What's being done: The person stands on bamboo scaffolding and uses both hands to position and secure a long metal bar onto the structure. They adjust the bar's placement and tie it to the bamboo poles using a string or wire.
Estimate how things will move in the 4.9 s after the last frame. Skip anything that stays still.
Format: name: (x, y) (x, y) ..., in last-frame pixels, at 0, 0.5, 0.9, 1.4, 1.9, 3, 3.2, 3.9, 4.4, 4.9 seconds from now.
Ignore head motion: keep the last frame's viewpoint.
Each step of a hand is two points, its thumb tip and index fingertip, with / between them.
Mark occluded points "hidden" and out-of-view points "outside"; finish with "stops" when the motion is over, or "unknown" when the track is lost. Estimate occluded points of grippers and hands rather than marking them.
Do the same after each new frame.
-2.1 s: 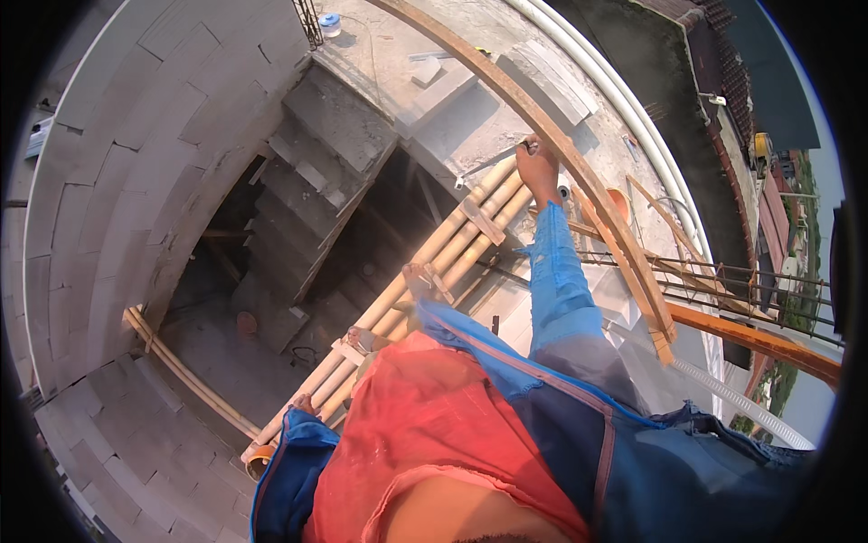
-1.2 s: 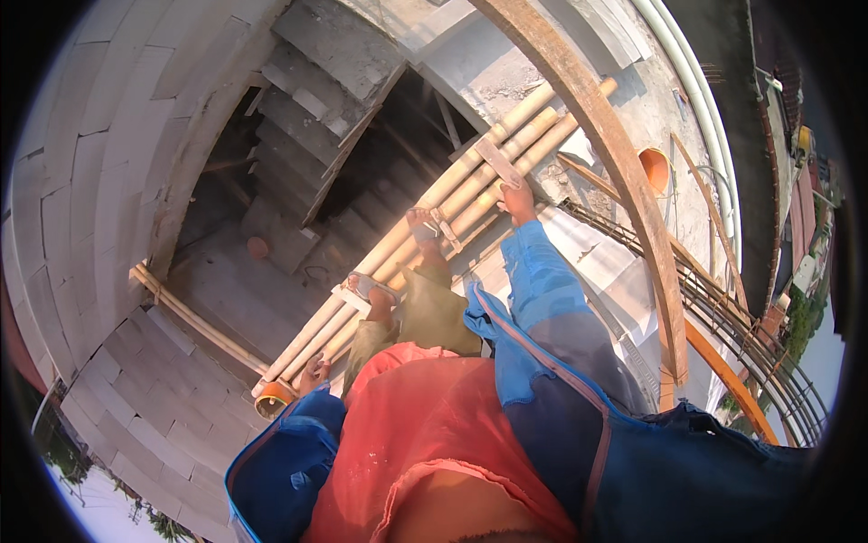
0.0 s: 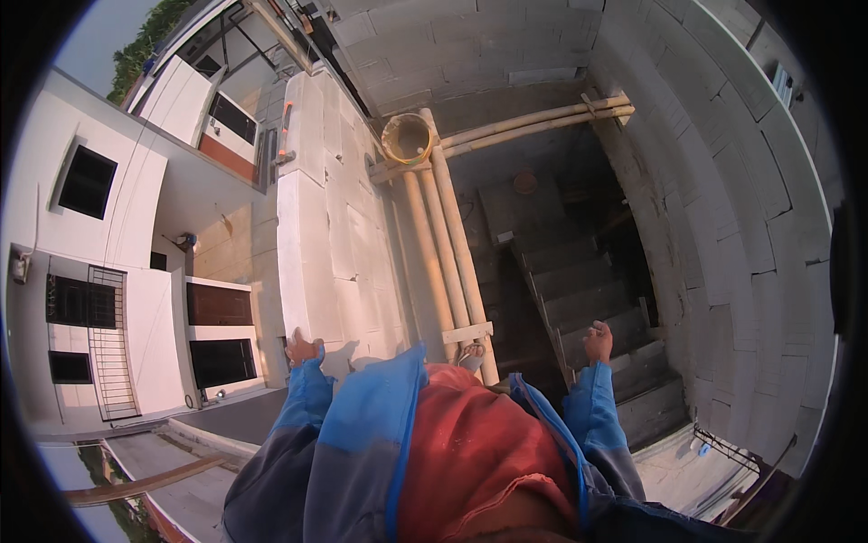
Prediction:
left hand: (316, 340)/(295, 326) (339, 346)/(308, 338) (330, 347)/(302, 350) (336, 332)/(315, 343) (282, 235)/(267, 241) (306, 85)/(304, 93) stops
right hand: (589, 329)/(593, 322) (545, 328)/(547, 324) (526, 228)/(529, 228) (456, 124)/(460, 122) (414, 97)/(416, 97) (316, 58)/(323, 49) (320, 57)/(324, 54) (329, 46)/(329, 45) (331, 53)/(332, 54) (336, 42)/(333, 41)

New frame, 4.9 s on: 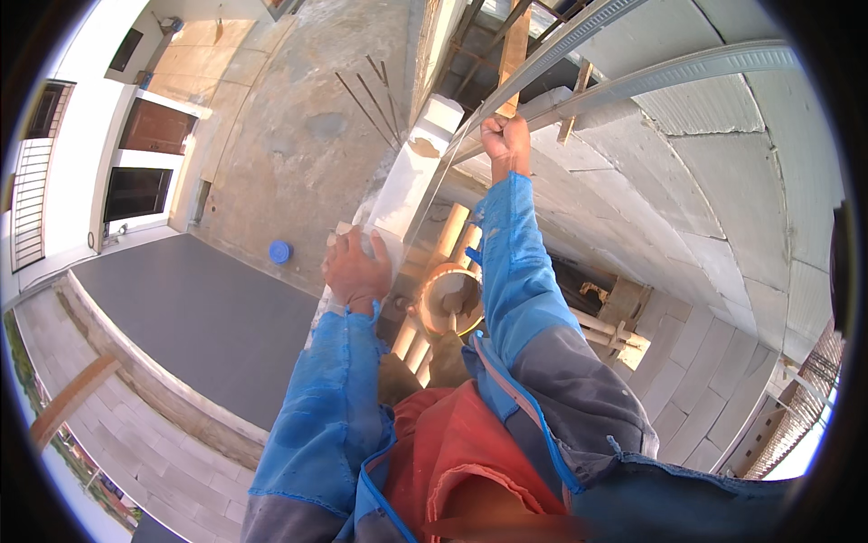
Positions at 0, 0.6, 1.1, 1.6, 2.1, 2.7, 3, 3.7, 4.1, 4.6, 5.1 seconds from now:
thin white string line: hidden hidden hidden hidden (454, 169) (454, 163) (473, 181) (420, 128) (417, 132) (444, 185) (443, 232)
right hand: (507, 104)/(504, 95) (489, 101)/(488, 96) (495, 108)/(484, 103) (473, 138)/(480, 132) (464, 141)/(460, 138) (458, 158)/(449, 159) (475, 183)/(464, 185) (426, 119)/(417, 135) (420, 123)/(418, 135) (476, 138)/(460, 138) (480, 150)/(470, 147)

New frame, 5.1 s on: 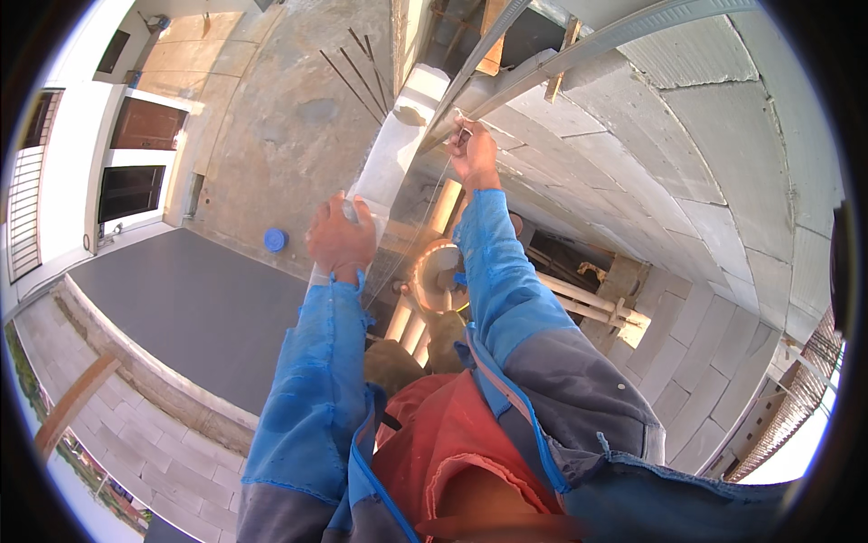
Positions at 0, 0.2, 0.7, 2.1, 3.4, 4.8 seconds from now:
thin white string line: (431, 201) (426, 204) (426, 210) (412, 95) (479, 18) (374, 271)
left hand: (357, 201)/(341, 195) (355, 203)/(339, 196) (356, 201)/(339, 197) (356, 199)/(337, 191) (458, 15)/(443, 5) (315, 429)/(305, 426)
right hand: (467, 116)/(457, 113) (468, 112)/(459, 114) (476, 103)/(475, 105) (425, 67)/(412, 65) (520, 25)/(507, 31) outside/(596, 1)

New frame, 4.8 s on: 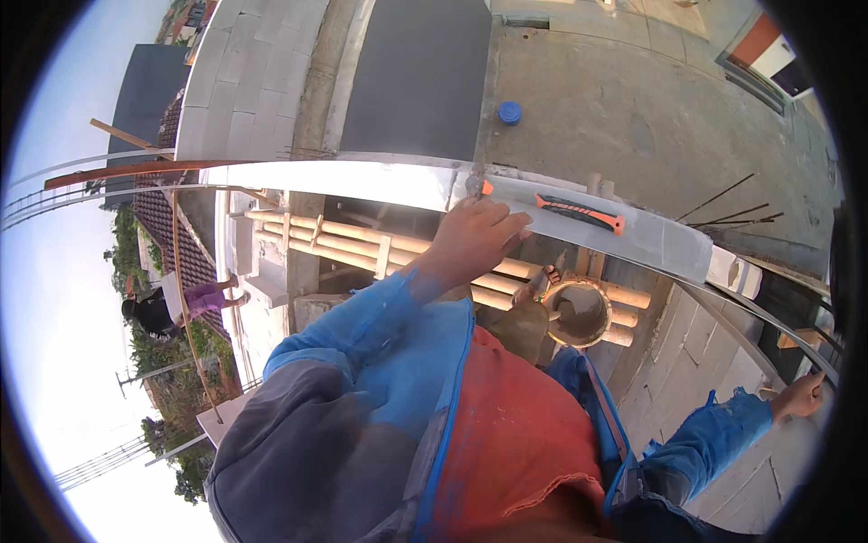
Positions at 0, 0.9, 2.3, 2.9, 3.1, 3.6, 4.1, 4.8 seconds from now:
thin white string line: (597, 250) (699, 287) (698, 300) (685, 299) (684, 300) (673, 299) (676, 301) (686, 304)
left hand: (520, 236)/(523, 223) (586, 277)/(600, 259) (600, 237)/(607, 208) stops
right hand: (820, 375)/(813, 392) (809, 346)/(810, 349) (814, 355)/(814, 362) (804, 366)/(802, 374) (799, 357)/(800, 365) (815, 340)/(816, 339) (818, 335)/(818, 336) (823, 336)/(825, 335)

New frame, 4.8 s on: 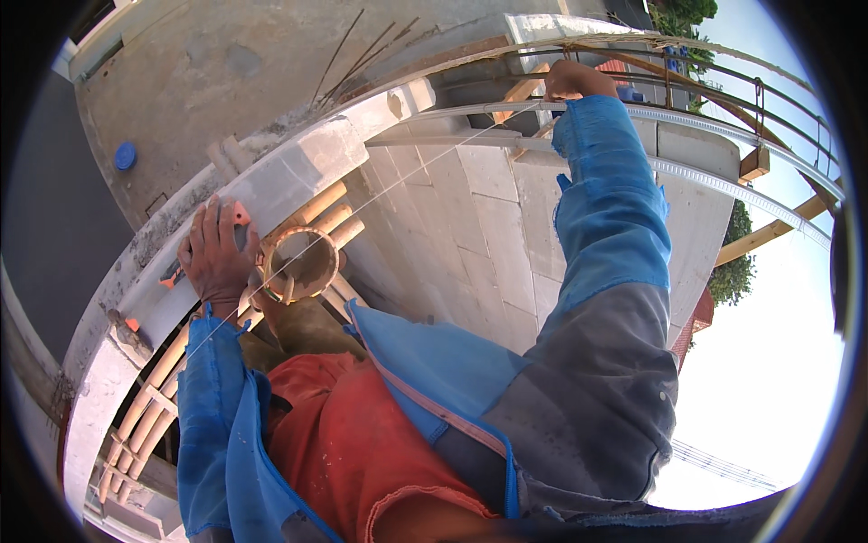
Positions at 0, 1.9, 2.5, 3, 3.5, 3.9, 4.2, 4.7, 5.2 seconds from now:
thin white string line: (373, 200) (359, 217) (377, 193) (388, 172) (378, 178) (378, 178) (355, 194) (291, 219) (291, 219)
right hand: (554, 91)/(556, 88) (555, 97)/(557, 94) (550, 84)/(552, 83) (526, 114)/(543, 104) (544, 124)/(538, 118) (529, 121)/(528, 123) (546, 85)/(545, 84) (544, 70)/(551, 57) (360, 318)/(357, 305)

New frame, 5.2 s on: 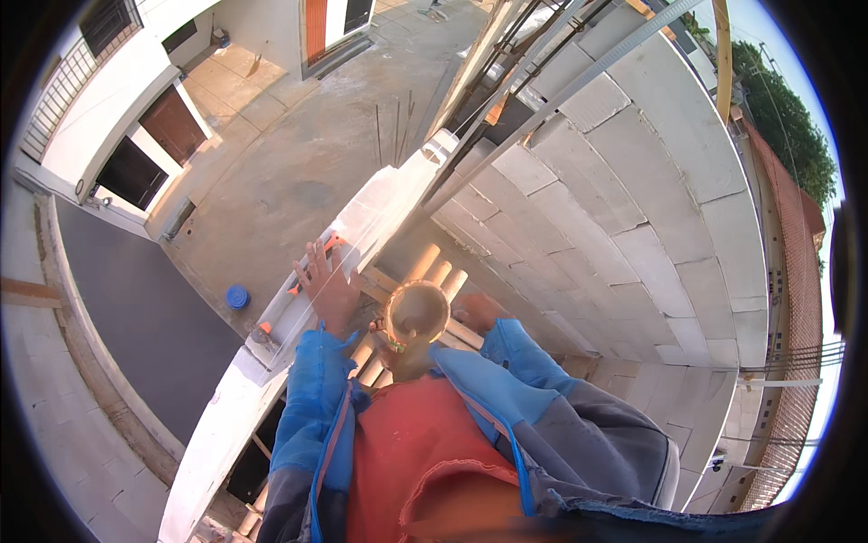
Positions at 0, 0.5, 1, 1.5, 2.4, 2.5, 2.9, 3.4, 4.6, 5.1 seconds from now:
thin white string line: (355, 251) hidden hidden hidden hidden hidden hidden hidden outside outside
left hand: (353, 272)/(337, 244) (275, 450)/(265, 448) (348, 515)/(350, 514) (351, 514)/(354, 512) outside outside outside outside outside outside
right hand: (457, 314)/(452, 307) (409, 351)/(412, 348) (299, 401)/(296, 397) (274, 469)/(271, 466) (230, 534)/(229, 529) (227, 540)/(226, 536) outside outside outside outside

